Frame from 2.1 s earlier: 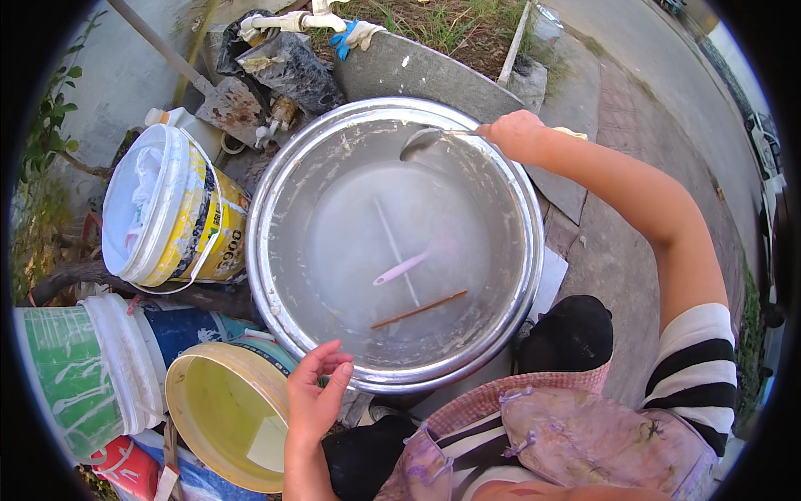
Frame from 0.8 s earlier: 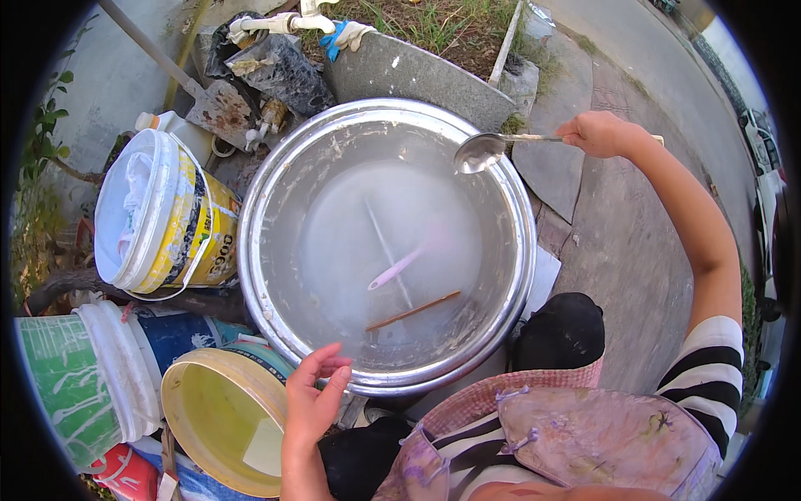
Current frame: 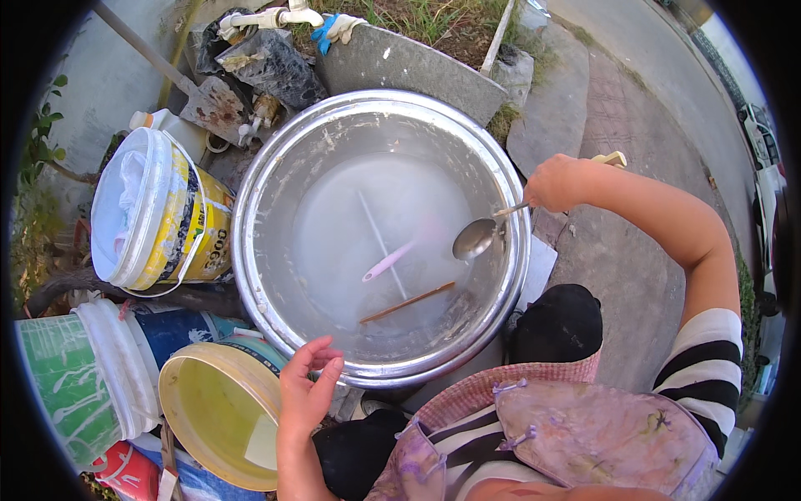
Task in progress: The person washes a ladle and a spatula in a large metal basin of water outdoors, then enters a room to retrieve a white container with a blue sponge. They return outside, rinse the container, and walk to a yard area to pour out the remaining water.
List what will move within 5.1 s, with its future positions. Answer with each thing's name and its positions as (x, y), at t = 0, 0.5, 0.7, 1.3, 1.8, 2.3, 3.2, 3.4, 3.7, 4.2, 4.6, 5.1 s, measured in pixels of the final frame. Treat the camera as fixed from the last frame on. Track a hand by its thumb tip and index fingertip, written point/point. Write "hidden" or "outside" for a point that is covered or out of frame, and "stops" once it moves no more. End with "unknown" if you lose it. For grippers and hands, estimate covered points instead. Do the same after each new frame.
metal ladle with cream handle: (523, 205) (502, 181) (454, 123) (482, 178) (392, 184) (349, 220) (328, 246) (333, 226) (363, 217) (357, 203) (378, 193) (337, 223)
left hand: (341, 361)/(331, 338) (341, 363)/(331, 340) (341, 363)/(332, 341) (340, 366)/(329, 342) (341, 366)/(330, 342) (341, 380)/(331, 353) (347, 381)/(338, 353) (348, 380)/(337, 352) (354, 378)/(344, 351) stops
right hand: (547, 197)/(545, 199) (526, 180)/(523, 178) (486, 133)/(470, 126) (501, 177)/(488, 173) (387, 195)/(390, 183) (345, 238)/(350, 206) (337, 260)/(330, 232) (338, 255)/(334, 224) (359, 237)/(362, 209) (349, 221)/(358, 196) (355, 213)/(369, 191) (341, 230)/(344, 207)

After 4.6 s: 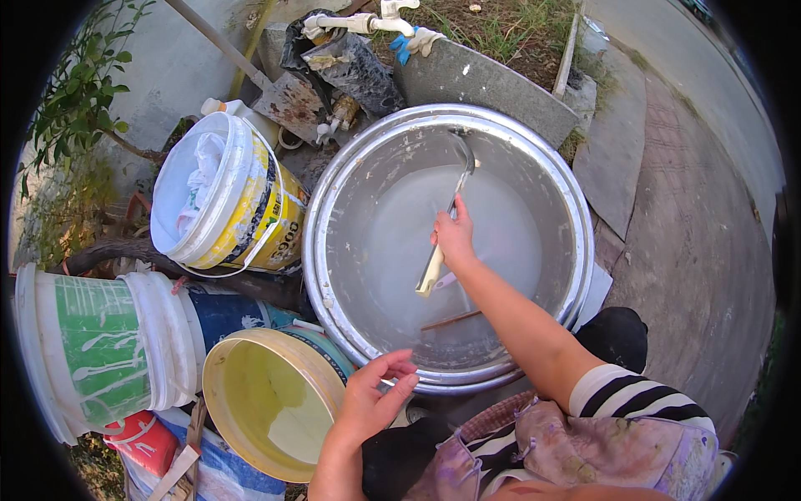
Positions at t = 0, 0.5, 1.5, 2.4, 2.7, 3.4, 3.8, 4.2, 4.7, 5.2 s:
metal ladle with cream handle: (454, 204) (411, 229) (416, 220) (509, 107) (482, 121) (547, 131) (519, 152) (551, 176) (557, 195) (581, 232)
right hand: (431, 221)/(445, 202) (416, 236)/(419, 215) (421, 241)/(413, 217) (528, 118)/(507, 110) (503, 131)/(484, 123) (569, 147)/(550, 134) (549, 171)/(525, 158) (575, 194)/(550, 177) (579, 213)/(558, 197) (601, 253)/(585, 234)

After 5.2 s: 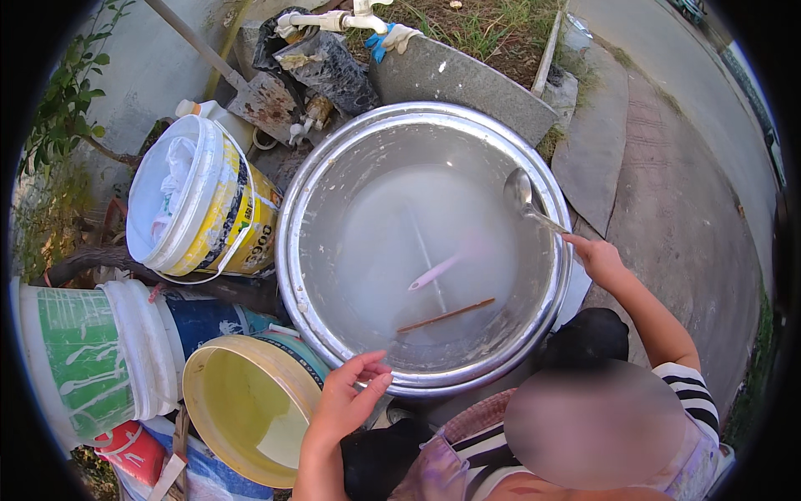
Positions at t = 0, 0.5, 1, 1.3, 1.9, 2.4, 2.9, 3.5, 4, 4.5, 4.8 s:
metal ladle with cream handle: (559, 230) (409, 198) (393, 288) (401, 297) (385, 269) (394, 290) (448, 314) (421, 303) (497, 294) (457, 319) (438, 316)
left hand: (388, 379)/(382, 354) (392, 396)/(382, 364) (306, 380)/(283, 359) (308, 379)/(287, 358) (324, 370)/(305, 348) (327, 371)/(308, 349) (332, 378)/(314, 353) (346, 372)/(331, 348) (354, 371)/(342, 347) stops
right hand: (580, 252)/(564, 233) (410, 227)/(408, 199) (405, 299)/(391, 277) (406, 306)/(399, 286) (389, 286)/(388, 269) (395, 299)/(393, 283) (454, 322)/(434, 303) (431, 312)/(418, 297) (514, 300)/(493, 293) (460, 324)/(439, 315) (453, 322)/(431, 311)

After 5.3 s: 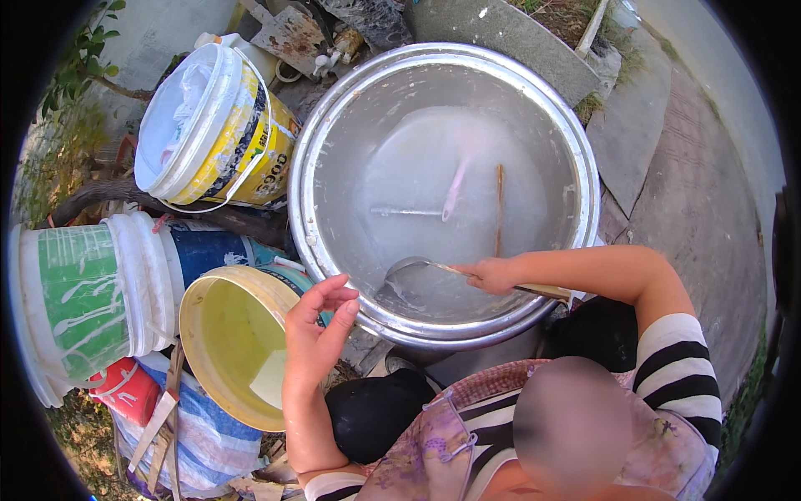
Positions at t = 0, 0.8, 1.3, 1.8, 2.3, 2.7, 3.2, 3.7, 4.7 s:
metal ladle with cream handle: (462, 272) (585, 231) (552, 254) (542, 251) (596, 156) (588, 189) (588, 201) (588, 202) (594, 145)
left hand: (358, 304)/(349, 278) (372, 304)/(365, 277) (373, 302)/(367, 276) (376, 307)/(370, 281) (380, 310)/(377, 284) stops
right hand: (461, 278)/(439, 262) (593, 235)/(577, 235) (566, 259)/(548, 256) (559, 255)/(543, 252) (616, 167)/(597, 155) (606, 201)/(600, 193) (605, 223)/(599, 219) (609, 220)/(605, 216) (610, 180)/(609, 172)

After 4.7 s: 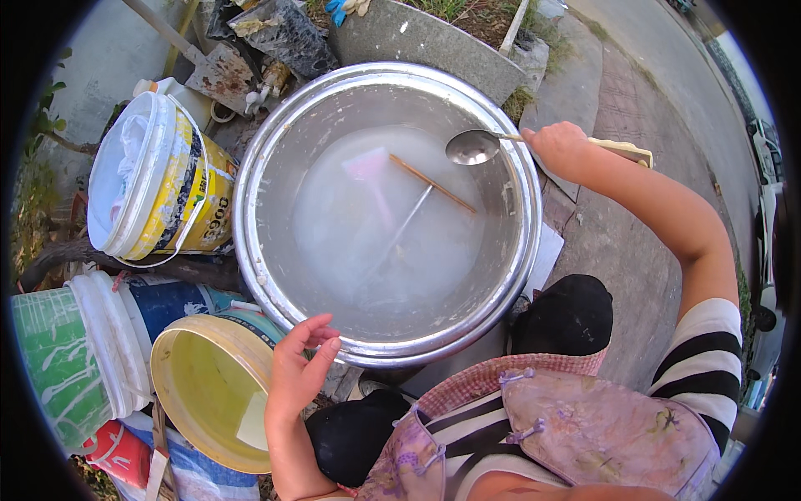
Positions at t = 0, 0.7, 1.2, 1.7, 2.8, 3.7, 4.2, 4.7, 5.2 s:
metal ladle with cream handle: (526, 139) (488, 121) (489, 147) (427, 165) (489, 176) (332, 180) (350, 137) (326, 125) (329, 264)
left hand: (338, 343)/(330, 317) (337, 341)/(329, 315) (338, 341)/(328, 316) (339, 339)/(329, 315) (342, 344)/(334, 319) (340, 353)/(332, 326) (342, 356)/(335, 327) (345, 357)/(338, 328) (358, 368)/(352, 336)
right hand: (547, 169)/(544, 162) (506, 136)/(496, 126) (505, 157)/(502, 150) (431, 178)/(434, 188) (492, 176)/(492, 185) (339, 187)/(345, 198) (364, 155)/(353, 131) (342, 143)/(323, 118) (368, 258)/(335, 253)

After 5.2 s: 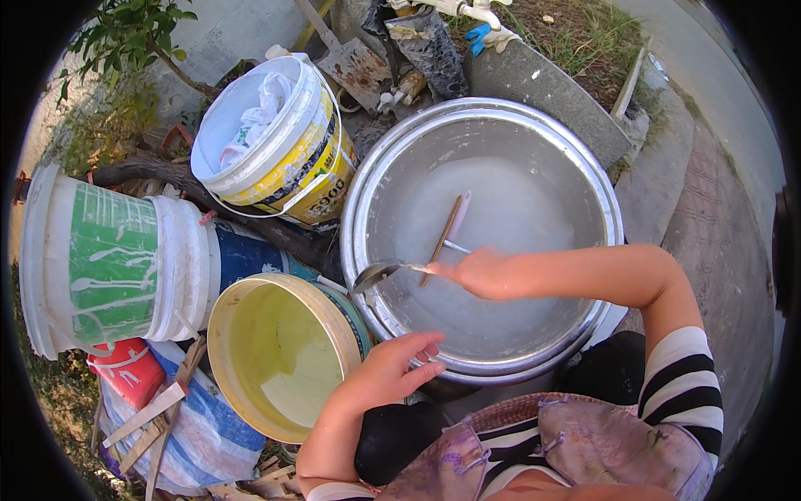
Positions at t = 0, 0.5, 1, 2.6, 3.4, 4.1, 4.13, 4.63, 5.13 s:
metal ladle with cream handle: (433, 269) (547, 231) (507, 185) (550, 314) (524, 199) (508, 239) stops
left hand: (440, 367)/(442, 337) (437, 372)/(439, 339) (441, 362)/(441, 331) (427, 345)/(422, 315) (466, 380)/(463, 349) (470, 397)/(463, 379) (469, 397)/(462, 380) (525, 473)/(515, 453) (613, 276)/(591, 282)
right hand: (470, 274)/(440, 261) (546, 235)/(544, 235) (506, 181)/(511, 191) (570, 319)/(543, 312) (532, 213)/(522, 205) (594, 202)/(591, 201) (611, 216)/(610, 215) unknown

